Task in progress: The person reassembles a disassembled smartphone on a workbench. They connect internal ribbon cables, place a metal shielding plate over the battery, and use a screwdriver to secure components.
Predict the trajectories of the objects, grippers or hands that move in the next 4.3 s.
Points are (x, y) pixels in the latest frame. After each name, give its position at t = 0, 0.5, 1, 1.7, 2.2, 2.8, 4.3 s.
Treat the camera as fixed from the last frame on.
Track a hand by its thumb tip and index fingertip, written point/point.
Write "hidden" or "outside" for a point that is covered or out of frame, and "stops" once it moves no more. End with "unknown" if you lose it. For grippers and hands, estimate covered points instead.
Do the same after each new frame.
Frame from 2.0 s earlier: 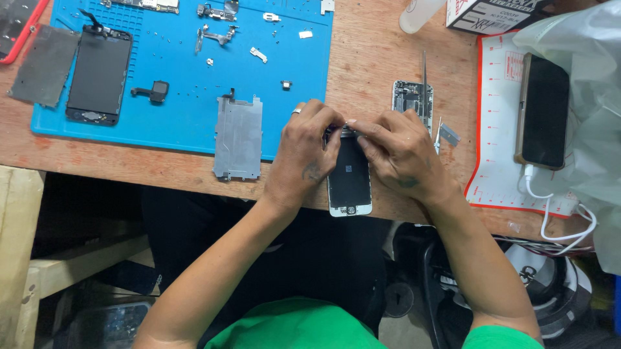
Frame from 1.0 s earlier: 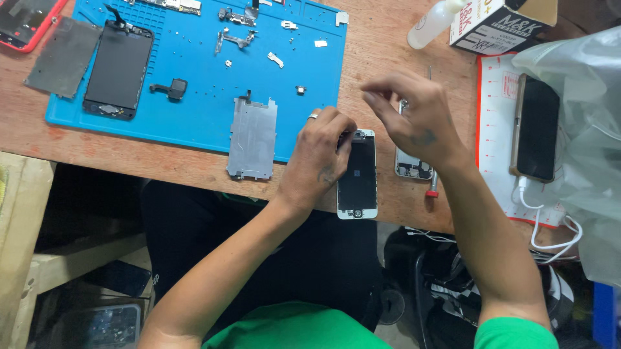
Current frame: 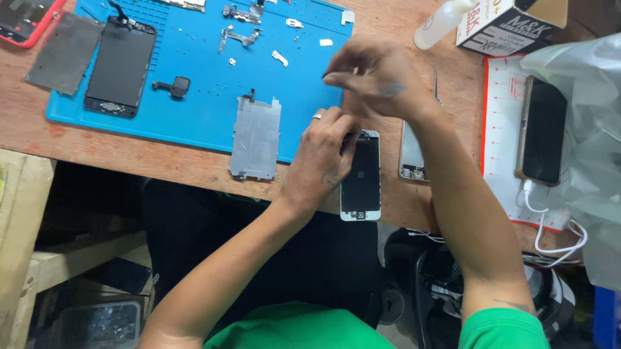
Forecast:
small earpiece speaker module: (325, 76) (376, 123) (364, 132) (360, 133) (358, 134) (356, 136) hidden
left hand: (357, 135)/(356, 130) (358, 137)/(355, 133) (358, 137)/(356, 133) (354, 138)/(355, 132) (352, 142)/(356, 126) (353, 148)/(355, 127) (356, 139)/(353, 131)
right hand: (328, 81)/(332, 74) (379, 125)/(380, 118) (366, 134)/(367, 127) (360, 135)/(361, 127) (359, 135)/(360, 127) (356, 136)/(359, 130) (365, 131)/(363, 124)

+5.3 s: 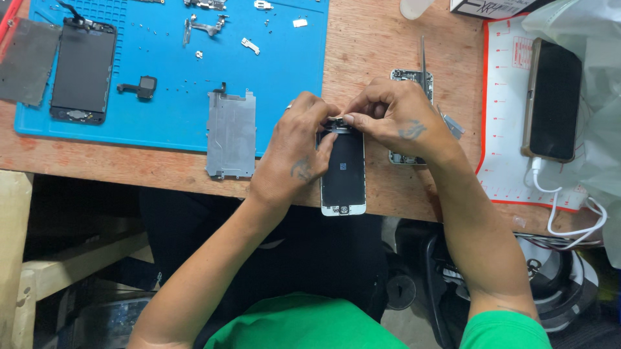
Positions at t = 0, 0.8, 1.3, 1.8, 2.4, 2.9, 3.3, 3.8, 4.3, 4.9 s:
left hand: (336, 135)/(337, 114) (338, 134)/(336, 117) (337, 132)/(336, 120) (338, 132)/(335, 120) (345, 124)/(341, 116) (340, 127)/(336, 119) stops

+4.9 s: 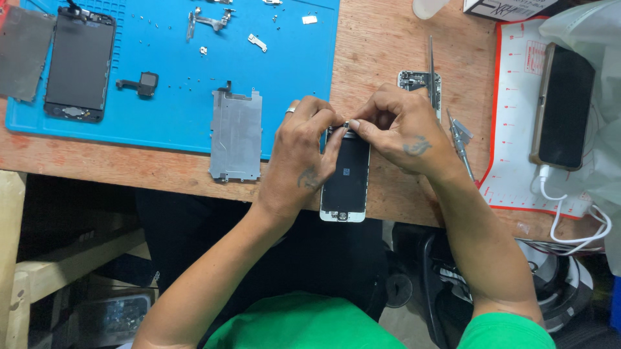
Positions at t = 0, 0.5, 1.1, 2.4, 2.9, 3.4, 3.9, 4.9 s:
left hand: (345, 130)/(340, 128) (345, 129)/(341, 125) (346, 130)/(342, 124) (347, 127)/(343, 122) (348, 128)/(343, 123) (346, 130)/(342, 125) (346, 130)/(342, 125) (347, 139)/(347, 112)

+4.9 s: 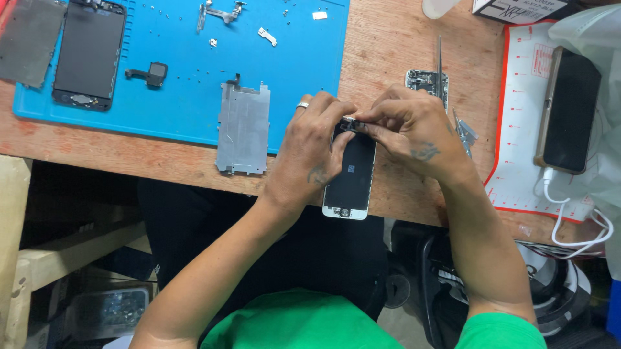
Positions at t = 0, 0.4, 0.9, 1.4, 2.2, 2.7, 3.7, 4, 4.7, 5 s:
left hand: (352, 136)/(353, 110) (353, 136)/(353, 110) (354, 136)/(355, 112) (354, 136)/(357, 109) (353, 137)/(355, 112) (362, 136)/(361, 115) (350, 133)/(348, 129) (358, 124)/(348, 124) stops
right hand: (361, 128)/(357, 118) (364, 129)/(359, 117) (368, 130)/(363, 116) (369, 130)/(367, 115) (372, 131)/(370, 121) (371, 130)/(371, 121) (363, 131)/(362, 116) stops

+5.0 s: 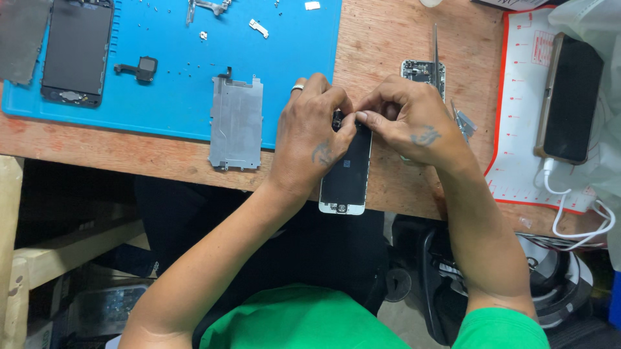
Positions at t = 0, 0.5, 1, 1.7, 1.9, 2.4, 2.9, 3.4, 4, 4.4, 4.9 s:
left hand: (355, 120)/(344, 117) (351, 121)/(345, 115) (353, 121)/(346, 118) (350, 121)/(344, 116) (351, 120)/(345, 116) (349, 118)/(345, 101) (348, 117)/(344, 101) (353, 117)/(347, 100) (348, 124)/(344, 104) (346, 122)/(347, 109) (346, 121)/(346, 109)
right hand: (360, 118)/(360, 109) (360, 118)/(359, 108) (364, 117)/(364, 108) (376, 101)/(376, 94) (386, 95)/(387, 87) (456, 57)/(455, 47) (382, 81)/(381, 71) (376, 91)/(376, 79) (372, 101)/(372, 93) (360, 111)/(370, 103) (359, 111)/(364, 103)

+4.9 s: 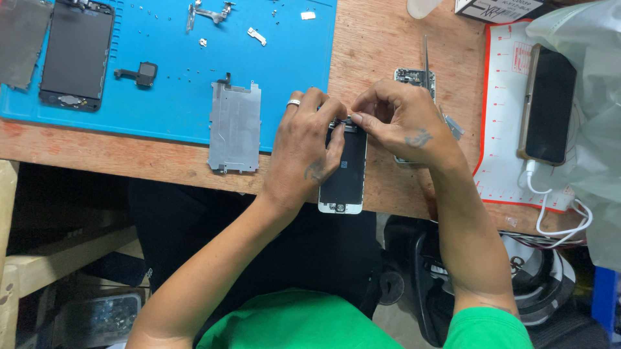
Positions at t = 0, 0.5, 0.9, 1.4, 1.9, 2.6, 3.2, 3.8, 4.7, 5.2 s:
small silver metal bracket: outside outside outside outside outside outside (317, 59) (356, 116) (349, 120) (346, 121)
left hand: (341, 127)/(341, 115) (349, 120)/(341, 118) (350, 118)/(339, 117) (350, 117)/(341, 117) (349, 117)/(343, 115) (348, 113)/(344, 110) (350, 116)/(344, 115) (348, 120)/(339, 118) (344, 129)/(338, 119) (344, 131)/(340, 117)
right hand: (353, 118)/(358, 111) (355, 120)/(358, 112) (357, 120)/(360, 114) (361, 113)/(364, 104) outside outside outside (367, 119)/(366, 110) (355, 120)/(355, 113) (352, 121)/(354, 114)

